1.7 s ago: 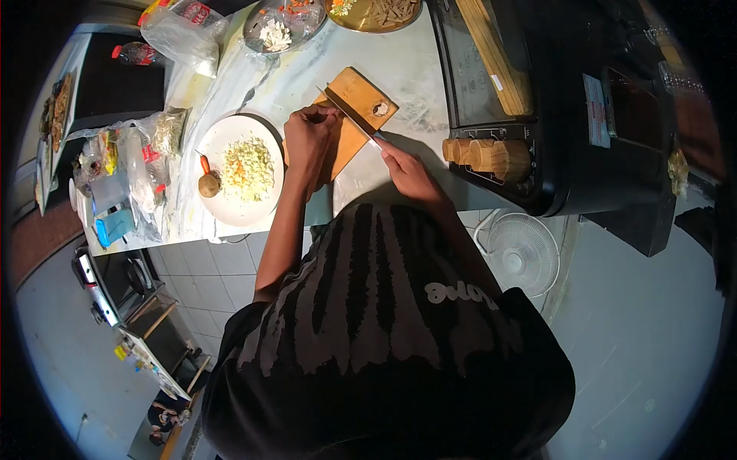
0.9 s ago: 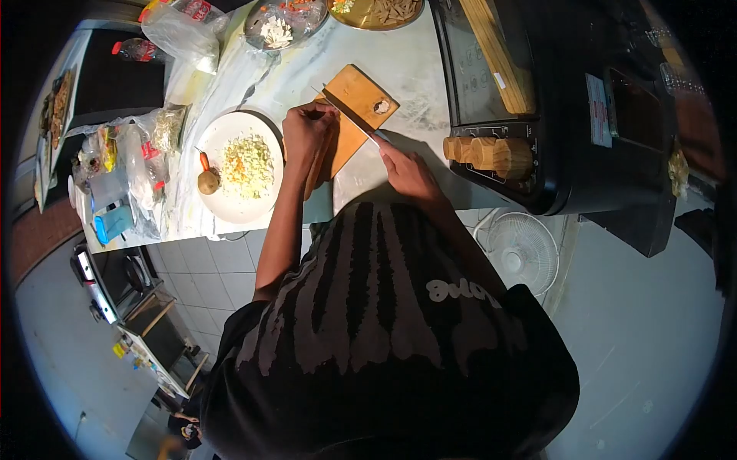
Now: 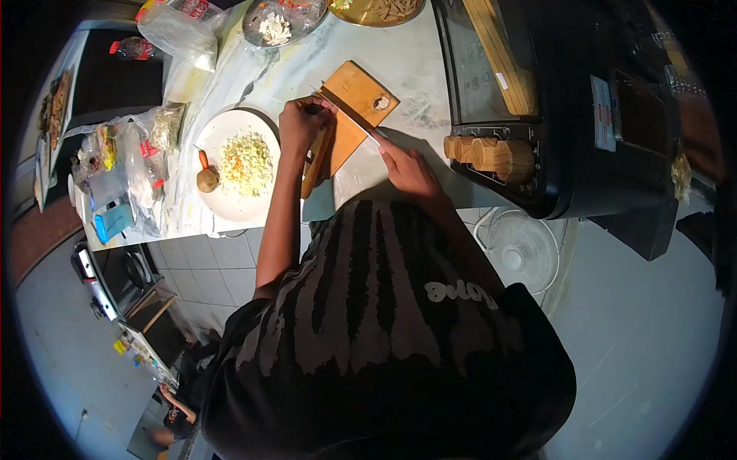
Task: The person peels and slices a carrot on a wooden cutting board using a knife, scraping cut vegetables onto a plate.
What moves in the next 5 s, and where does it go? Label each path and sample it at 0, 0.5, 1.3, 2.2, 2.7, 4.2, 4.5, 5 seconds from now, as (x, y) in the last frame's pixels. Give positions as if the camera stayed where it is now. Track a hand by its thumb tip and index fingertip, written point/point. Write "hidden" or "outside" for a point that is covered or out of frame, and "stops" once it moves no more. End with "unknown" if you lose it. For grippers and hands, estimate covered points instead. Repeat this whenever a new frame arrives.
kitchen knife: (365, 127) (365, 121) (370, 123) (370, 125) (380, 126) (330, 142) (286, 178) (284, 175)
small cut carrot pieces: hidden hidden (330, 108) (337, 104) (348, 104) (292, 113) (243, 156) (237, 163)
left hand: (329, 108)/(331, 107) (331, 107)/(323, 109) (331, 107)/(324, 108) (336, 125)/(340, 105) (323, 105)/(325, 83) (289, 116)/(284, 108) (247, 165)/(244, 150) (267, 171)/(243, 154)
right hand: (383, 148)/(375, 127) (388, 148)/(379, 122) (389, 141)/(379, 121) (395, 154)/(383, 125) (399, 153)/(393, 129) (349, 154)/(337, 127) (303, 184)/(288, 165) (303, 188)/(288, 165)

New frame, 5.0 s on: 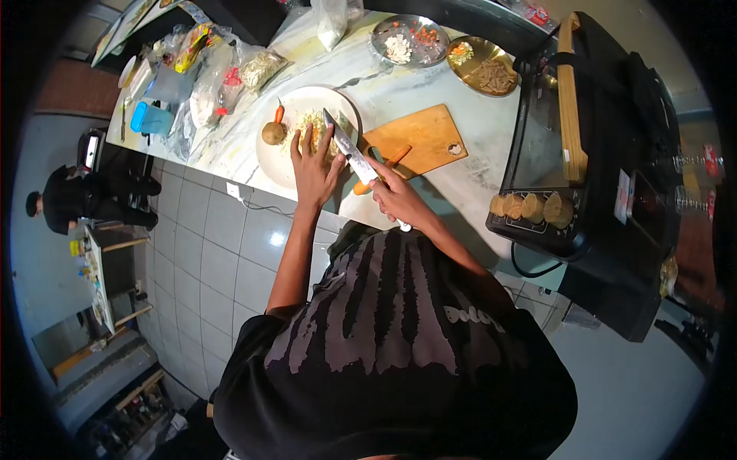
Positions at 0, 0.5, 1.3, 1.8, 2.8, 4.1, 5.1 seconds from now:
kitchen knife: (358, 162) (349, 160) (330, 184) (416, 172) (430, 183) (431, 176) (425, 180)
long peeled carrot: (389, 164) (389, 164) (389, 164) (395, 158) (379, 175) (374, 183) (374, 183)
left hand: (344, 152)/(333, 125) (349, 159)/(331, 121) (257, 140)/(302, 153) (387, 139)/(390, 125) (409, 160)/(408, 149) stops
right hand: (372, 180)/(365, 157) (355, 183)/(357, 157) (338, 217)/(342, 220) (429, 200)/(426, 203) (442, 202)/(437, 187) (448, 194)/(440, 182) (439, 201)/(433, 193)

